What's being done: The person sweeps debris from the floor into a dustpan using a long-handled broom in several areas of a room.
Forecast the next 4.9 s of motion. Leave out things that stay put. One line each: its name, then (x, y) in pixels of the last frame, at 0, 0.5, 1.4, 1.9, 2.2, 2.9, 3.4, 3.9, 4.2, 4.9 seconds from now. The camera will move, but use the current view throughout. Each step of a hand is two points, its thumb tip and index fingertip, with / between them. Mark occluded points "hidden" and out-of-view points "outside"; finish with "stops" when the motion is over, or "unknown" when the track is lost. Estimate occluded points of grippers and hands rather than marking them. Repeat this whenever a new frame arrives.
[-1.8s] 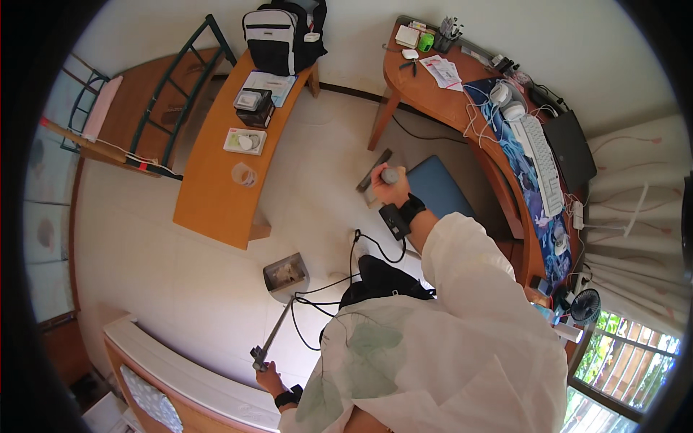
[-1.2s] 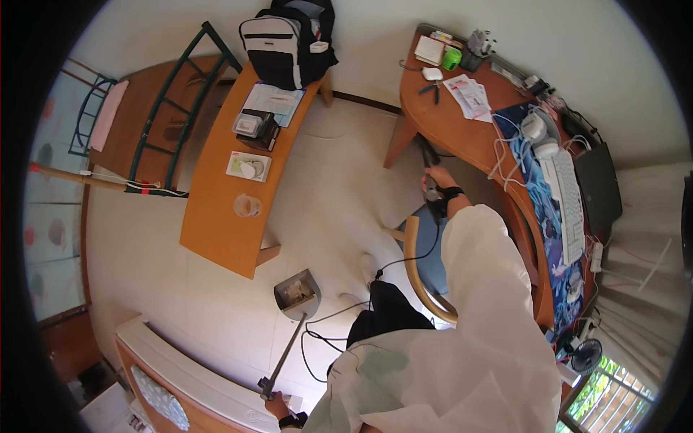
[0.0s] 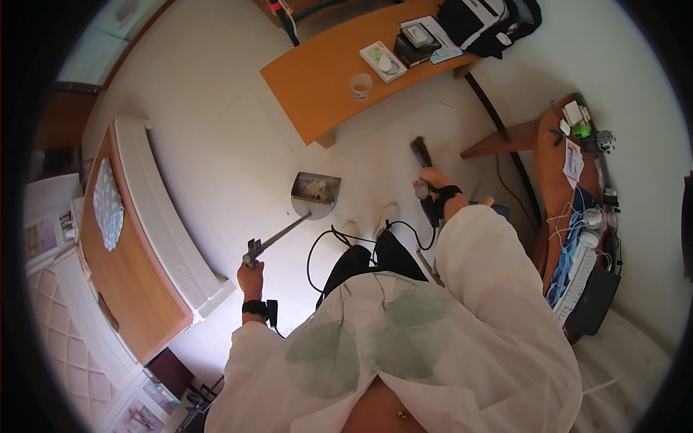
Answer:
gray long-handled broom: (423, 162) (369, 154) (358, 199) (249, 188) (242, 192) (300, 279) (276, 265) (245, 366) (234, 392) (186, 398)
gray long-handled dustpan: (313, 202) (303, 216) (260, 258) (245, 283) (245, 297) (275, 365) (318, 369) (309, 376) (297, 392) (248, 400)
left hand: (261, 261)/(257, 261) (263, 293)/(258, 293) (252, 337)/(251, 340) (260, 356)/(259, 360) (279, 364)/(279, 369) (353, 404)/(356, 408) (370, 385)/(374, 387) (359, 389)/(361, 390) (347, 400)/(350, 400) (292, 418)/(296, 420)
right hand: (418, 176)/(420, 178) (383, 179)/(380, 176) (348, 219)/(350, 220) (253, 186)/(257, 188) (270, 206)/(276, 208) (290, 248)/(293, 243) (276, 236)/(288, 238) (255, 346)/(259, 344) (258, 378)/(263, 374) (199, 387)/(200, 384)

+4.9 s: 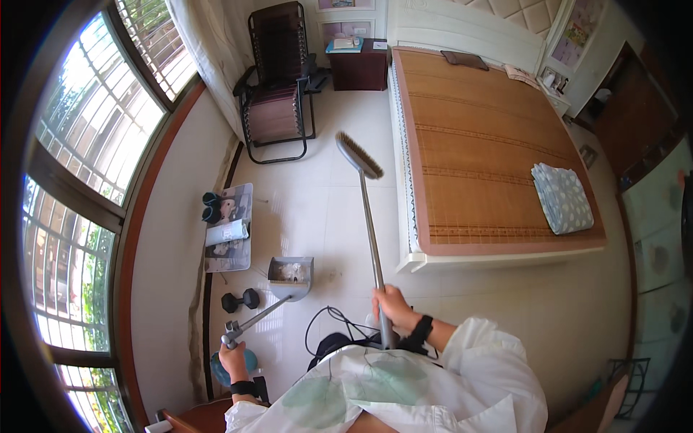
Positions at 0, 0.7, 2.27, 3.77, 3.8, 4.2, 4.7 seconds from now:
gray long-handled broom: (368, 222) (370, 138) (336, 108) (283, 144) (286, 142) (296, 143) (271, 191)
gray long-handled dustpan: (290, 284) (316, 181) (312, 167) (319, 181) (320, 182) (335, 184) (341, 191)
left hand: (242, 341)/(235, 337) (263, 219)/(260, 219) (307, 190)/(304, 191) (385, 174)/(385, 176) (387, 175)/(388, 177) (404, 178)/(403, 183) (414, 168)/(417, 172)
right hand: (374, 288)/(375, 297) (378, 154)/(381, 156) (352, 113)/(350, 113) (300, 136)/(294, 141) (306, 134)/(299, 138) (313, 121)/(308, 128) (284, 170)/(276, 180)

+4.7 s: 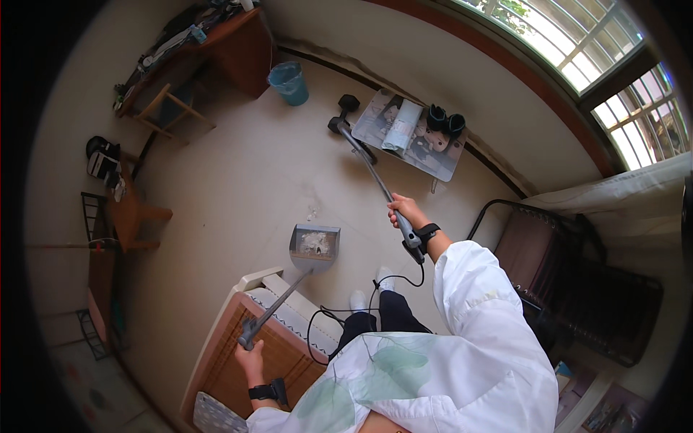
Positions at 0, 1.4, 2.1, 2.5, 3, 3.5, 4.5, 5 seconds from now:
gray long-handled broom: (374, 174) (445, 262) (320, 248) (254, 215) (293, 188) (243, 154) (271, 78) (258, 81)
gray long-handled dustpan: (313, 253) (290, 234) (206, 235) (193, 240) (199, 234) (203, 199) (205, 128) (195, 135)
left hand: (261, 339)/(253, 338) (225, 313)/(218, 314) (165, 331)/(161, 333) (164, 333)/(159, 332) (168, 326)/(164, 326) (163, 280)/(159, 281) (160, 180)/(156, 181) (159, 185)/(155, 186)
right hand: (389, 204)/(394, 193) (458, 292)/(461, 287) (294, 259)/(295, 259) (246, 225)/(244, 228) (292, 205)/(293, 206) (260, 163)/(263, 165) (288, 84)/(296, 84) (275, 78)/(282, 81)

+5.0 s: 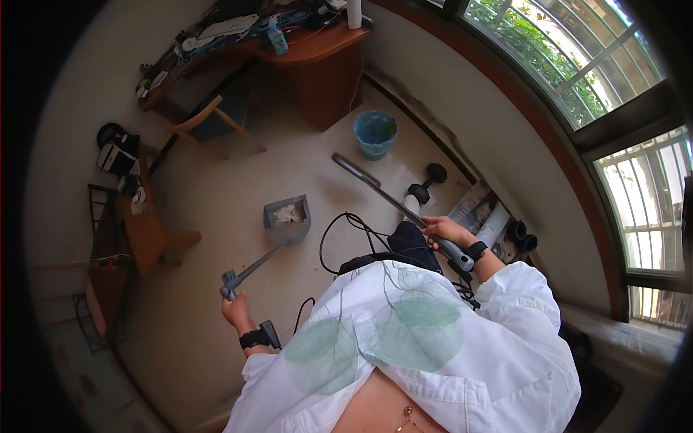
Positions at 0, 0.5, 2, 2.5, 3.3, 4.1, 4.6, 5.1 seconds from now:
gray long-handled broom: (394, 204) (390, 165) (277, 127) (233, 130) (166, 120) (166, 119) (159, 114) (159, 112)
gray long-handled dustpan: (286, 225) (280, 231) (253, 244) (235, 219) (213, 194) (188, 185) stops
left hand: (243, 290)/(238, 290) (254, 312)/(249, 314) (298, 309)/(296, 316) (256, 282)/(254, 288) (221, 247)/(221, 251) (170, 206)/(169, 206) (170, 209)/(168, 209) (180, 222)/(178, 222)
right hand: (426, 229)/(422, 216) (410, 188)/(410, 185) (295, 131)/(296, 131) (247, 124)/(250, 124) (180, 119)/(179, 118) (170, 118)/(168, 118) (165, 110)/(165, 109) (169, 98)/(170, 99)

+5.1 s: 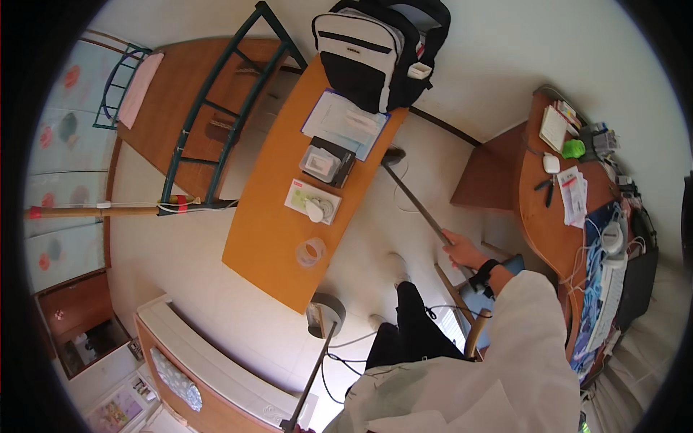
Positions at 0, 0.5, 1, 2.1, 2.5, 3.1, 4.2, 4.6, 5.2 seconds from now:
gray long-handled broom: (412, 198) (404, 225) (407, 274) (420, 288) (379, 231) (390, 284) (352, 284) (388, 343) (364, 358)
gray long-handled dustpan: (327, 319) (326, 334) (319, 359) (326, 356) (326, 360) (334, 377) (348, 411) (351, 412) (346, 423)
left hand: (297, 409)/(299, 415) (295, 417)/(298, 423) (297, 423)/(300, 429) (302, 430)/outside outside outside outside outside outside
right hand: (444, 246)/(442, 230) (418, 267)/(419, 249) (425, 310)/(422, 299) (424, 317)/(425, 316) (381, 259)/(381, 247) (428, 305)/(418, 292) (369, 299)/(368, 293) (422, 357)/(417, 342) (373, 377)/(373, 374)

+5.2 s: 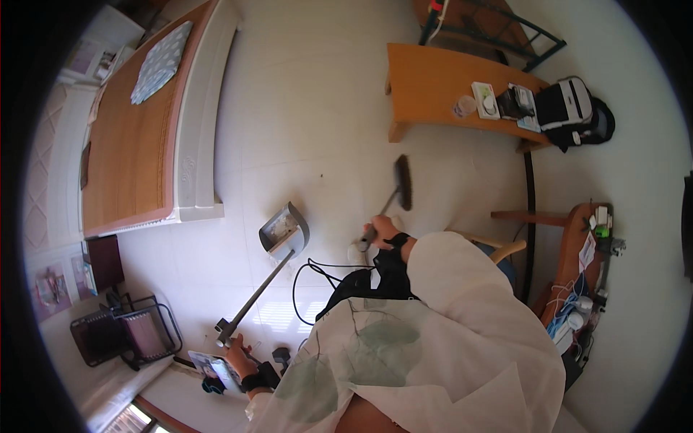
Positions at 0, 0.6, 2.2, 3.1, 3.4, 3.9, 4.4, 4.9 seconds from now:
gray long-handled broom: (390, 201) (357, 109) (304, 77) (260, 37) (248, 46) (235, 106) (261, 137) (246, 86)
gray long-handled dustpan: (286, 237) (271, 239) (240, 194) (223, 163) (227, 157) (243, 166) (255, 187) (257, 219)
left hand: (238, 333)/(235, 337) (249, 333)/(247, 335) (233, 297)/(238, 298) (221, 226)/(221, 230) (223, 197)/(227, 187) (269, 191)/(271, 192) (321, 232)/(321, 239) (332, 264)/(332, 272)
right hand: (367, 227)/(368, 225) (362, 131)/(365, 134) (314, 106)/(319, 102) (272, 47)/(273, 46) (257, 60)/(259, 53) (266, 101)/(257, 98) (296, 115)/(286, 120) (273, 73)/(271, 77)

